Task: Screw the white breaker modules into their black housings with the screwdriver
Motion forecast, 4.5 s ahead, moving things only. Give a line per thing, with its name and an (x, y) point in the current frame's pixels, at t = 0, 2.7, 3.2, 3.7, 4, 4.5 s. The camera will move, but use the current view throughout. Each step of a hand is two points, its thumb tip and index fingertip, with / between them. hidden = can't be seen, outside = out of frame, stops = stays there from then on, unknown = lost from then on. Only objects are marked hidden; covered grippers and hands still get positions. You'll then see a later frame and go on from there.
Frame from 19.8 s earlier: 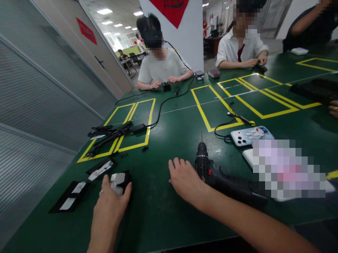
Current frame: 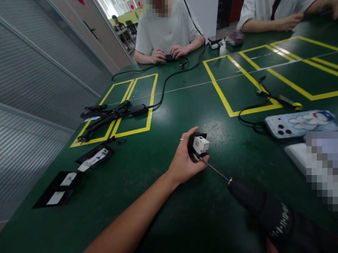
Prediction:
white breaker module in black housing: (199, 147) (197, 148) (192, 146) (194, 149) (194, 152) (189, 146)
black cordless screwdriver: (280, 219) hidden hidden (294, 210) (243, 168) (251, 166)
small black retaining clip: (199, 155) (199, 153) (193, 144) (195, 148) stops
left hand: (208, 159)/(198, 128) (200, 153)/(194, 128) (190, 143)/(196, 137) (196, 147)/(200, 140) (200, 153)/(199, 140) (191, 142)/(197, 138)

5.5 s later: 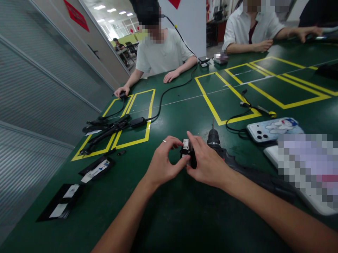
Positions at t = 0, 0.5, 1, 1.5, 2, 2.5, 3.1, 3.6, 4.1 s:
white breaker module in black housing: (187, 151) (187, 157) (187, 158) (186, 159) (186, 158) (185, 160) (185, 159) (185, 158) (188, 148)
small black retaining clip: (185, 152) (183, 156) (182, 158) (182, 158) (182, 158) (151, 144) (142, 145) stops
left hand: (187, 157)/(184, 147) (186, 160)/(187, 157) (185, 161)/(186, 157) (185, 160)/(192, 156) (183, 159)/(189, 156) (154, 146)/(156, 144) (143, 144)/(143, 141) (181, 161)/(190, 152) (195, 162)/(194, 143)
right hand: (191, 163)/(188, 132) (190, 167)/(185, 138) (190, 169)/(183, 139) (190, 170)/(183, 139) (187, 171)/(182, 140) (188, 171)/(183, 140) (188, 171)/(183, 140) (190, 168)/(182, 139) (189, 156)/(189, 129)

